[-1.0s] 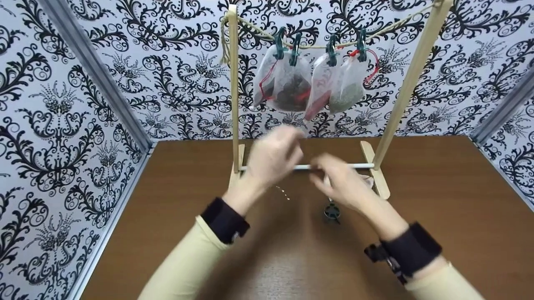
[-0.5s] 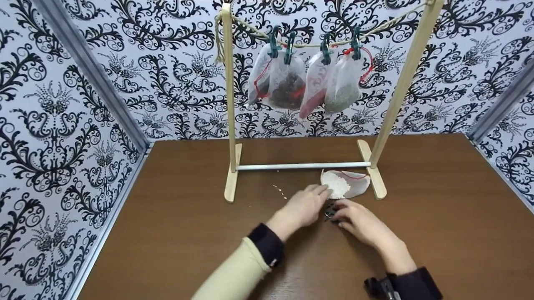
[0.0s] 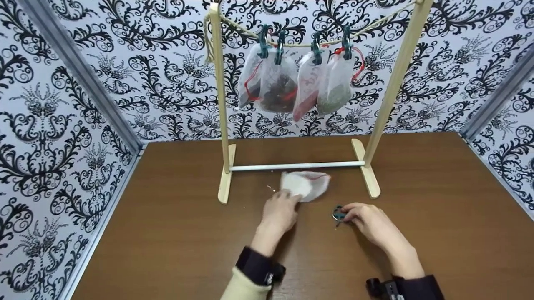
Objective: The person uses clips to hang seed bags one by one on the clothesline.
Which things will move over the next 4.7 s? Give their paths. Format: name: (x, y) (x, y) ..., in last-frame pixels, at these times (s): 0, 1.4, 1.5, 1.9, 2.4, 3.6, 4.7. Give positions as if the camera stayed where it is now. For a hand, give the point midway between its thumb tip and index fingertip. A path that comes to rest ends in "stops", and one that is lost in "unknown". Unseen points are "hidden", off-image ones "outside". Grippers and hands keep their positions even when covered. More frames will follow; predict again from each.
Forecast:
mesh bag of white seeds: (304, 185) (280, 195) (280, 195) (279, 195) (280, 194) (292, 190) (360, 133)
dark green clip with metal ring: (340, 214) (341, 219) (342, 219) (344, 219) (346, 222) (339, 208) (387, 76)
left hand: (299, 205) (288, 206) (288, 206) (289, 208) (289, 205) (297, 189) (355, 111)
right hand: (350, 223) (343, 218) (341, 220) (345, 221) (355, 226) (348, 209) (394, 77)

